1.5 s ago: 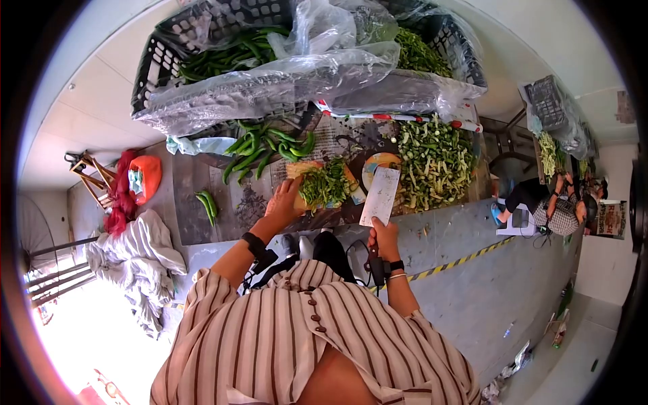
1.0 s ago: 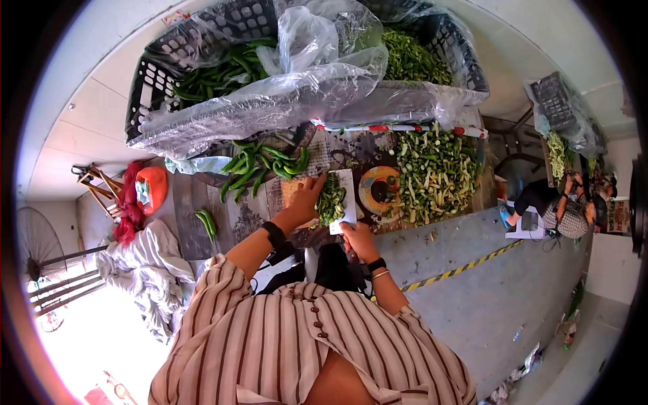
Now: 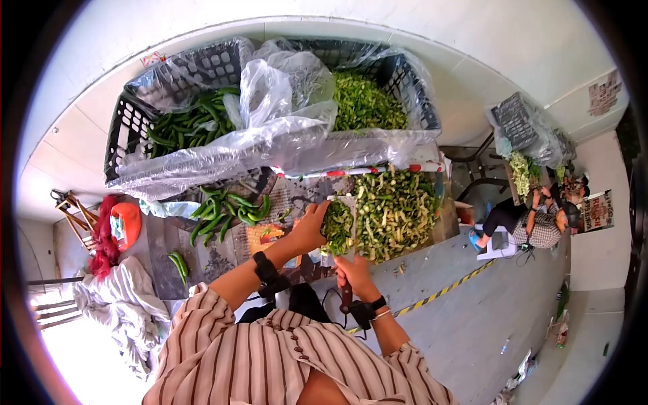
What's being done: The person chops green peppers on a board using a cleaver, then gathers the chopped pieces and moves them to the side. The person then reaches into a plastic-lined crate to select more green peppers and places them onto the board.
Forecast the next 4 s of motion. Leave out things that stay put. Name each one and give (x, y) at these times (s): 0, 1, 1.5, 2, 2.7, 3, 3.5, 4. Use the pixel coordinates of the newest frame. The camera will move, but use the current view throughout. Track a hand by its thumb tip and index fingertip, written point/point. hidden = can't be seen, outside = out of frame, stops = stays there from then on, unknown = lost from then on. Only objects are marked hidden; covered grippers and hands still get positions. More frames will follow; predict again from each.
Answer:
cleaver: (346, 238) (398, 221) (341, 253) (346, 257) (345, 255) (327, 260) (304, 262) (304, 263)
small clump of chopped pepper bits: (268, 236) (268, 236) (275, 251) (275, 249) (274, 246) (274, 245) (274, 244) (293, 251)
left hand: (323, 238)/(329, 200) (254, 236)/(256, 230) (275, 262)/(275, 244) (288, 236)/(289, 212) (290, 253)/(295, 235) (267, 267)/(265, 240) (268, 256)/(266, 228) (288, 256)/(294, 241)
right hand: (337, 257)/(340, 267) (392, 244)/(393, 252) (342, 275)/(346, 284) (343, 279)/(346, 290) (341, 277)/(343, 287) (326, 282)/(329, 289) (304, 281)/(307, 289) (303, 284)/(311, 295)

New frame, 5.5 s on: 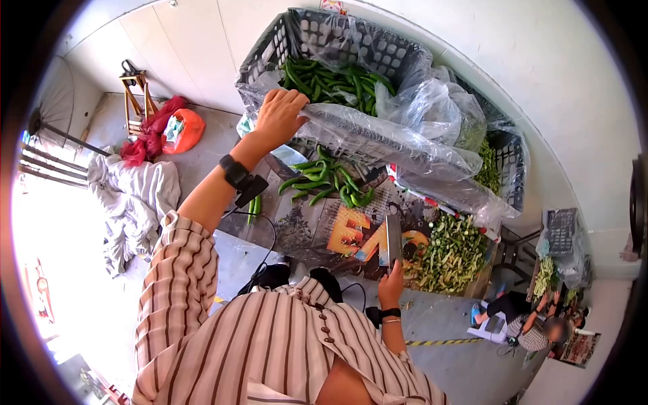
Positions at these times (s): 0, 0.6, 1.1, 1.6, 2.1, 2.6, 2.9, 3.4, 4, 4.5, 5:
cleaver: (394, 243) (393, 235) (394, 218) stops
clear plastic crate liner: (380, 132) (380, 132) (380, 132) (380, 132) (380, 132) (380, 132) (370, 130) (366, 136) stops
left hand: (304, 118)/(307, 100) (304, 115)/(306, 104) (304, 115)/(307, 102) (304, 117)/(310, 98) (261, 70)/(262, 48) (263, 79)/(271, 75) (263, 79)/(271, 72) stops
right hand: (386, 275)/(397, 260) (388, 264)/(398, 249) (435, 236)/(438, 227) (430, 186)/(435, 192) (396, 39)/(398, 48) (347, 21)/(348, 27) (356, 79)/(364, 79) (359, 76)/(362, 74) (373, 79)/(373, 74) (370, 86)/(367, 84) (365, 81)/(364, 77)

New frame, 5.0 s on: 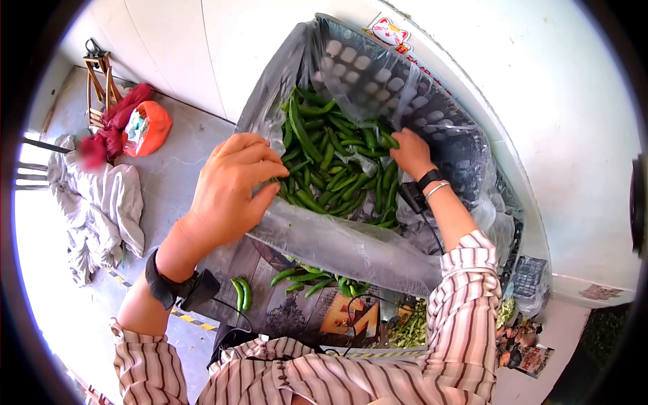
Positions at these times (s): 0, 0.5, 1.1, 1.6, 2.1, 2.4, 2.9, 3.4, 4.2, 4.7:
handful of green peppers: (390, 141) (452, 158) (345, 319) (333, 294) stops
few long green peppers: hidden hidden hidden hidden hidden hidden hidden (361, 218) (359, 168) (345, 155)
right hand: (394, 150)/(393, 141) (450, 145)/(452, 137) (339, 317)/(347, 307) (358, 344)/(353, 321) (375, 176)/(371, 174) (415, 165)/(415, 153) (388, 225)/(373, 214) (385, 231)/(373, 222) (383, 203)/(378, 189) (396, 189)/(403, 180)

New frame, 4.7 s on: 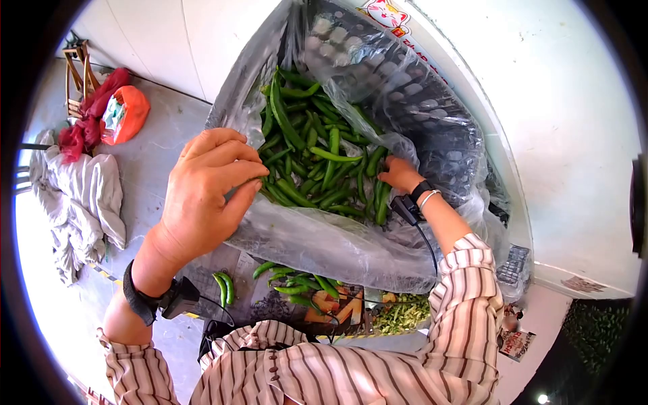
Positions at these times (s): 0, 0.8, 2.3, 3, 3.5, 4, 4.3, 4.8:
handful of green peppers: (379, 177) (379, 177) (383, 164) hidden hidden hidden hidden hidden
handful of long green peppers: (283, 114) (283, 114) (283, 114) (283, 114) (276, 105) (286, 161) (323, 193) (331, 187)
right hand: (382, 176)/(389, 167) (398, 139)/(400, 130) (401, 169)/(398, 156) (289, 123)/(293, 86) (273, 132)/(282, 91) (299, 185)/(278, 151) (338, 197)/(319, 174) (325, 132)/(328, 132)

